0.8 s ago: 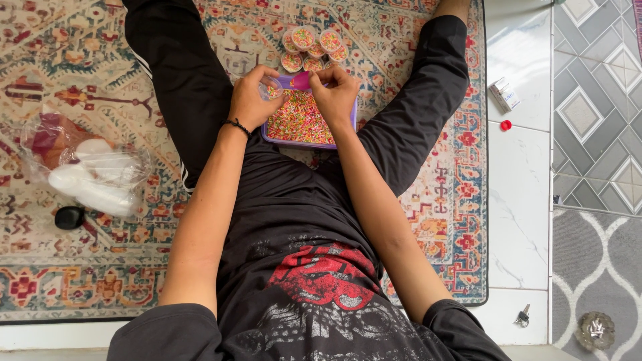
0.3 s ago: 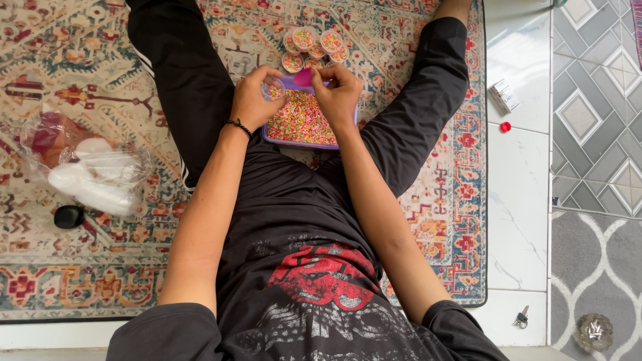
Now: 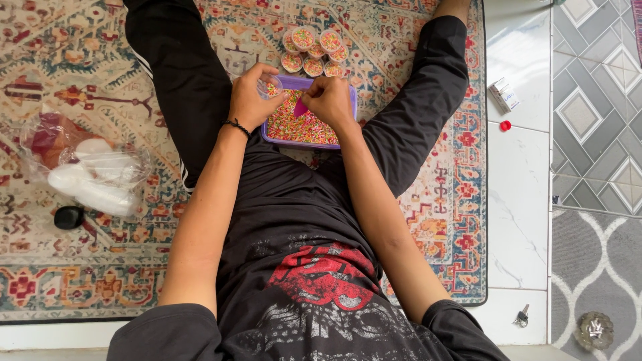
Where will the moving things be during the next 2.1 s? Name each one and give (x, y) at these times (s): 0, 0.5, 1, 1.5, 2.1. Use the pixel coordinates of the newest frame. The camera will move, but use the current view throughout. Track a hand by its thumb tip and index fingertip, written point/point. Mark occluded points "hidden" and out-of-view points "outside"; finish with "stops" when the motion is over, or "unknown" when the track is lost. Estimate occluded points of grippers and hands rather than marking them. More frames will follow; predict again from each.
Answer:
small pink plastic spoon: (301, 106) (298, 109) (300, 92) (289, 84) (299, 110)
left hand: (287, 92)/(278, 75) (287, 92)/(278, 75) (287, 93)/(278, 76) (291, 105)/(285, 85) (288, 91)/(279, 75)
right hand: (308, 96)/(308, 101) (303, 99)/(308, 105) (307, 84)/(309, 90) (299, 76)/(302, 80) (304, 100)/(307, 106)

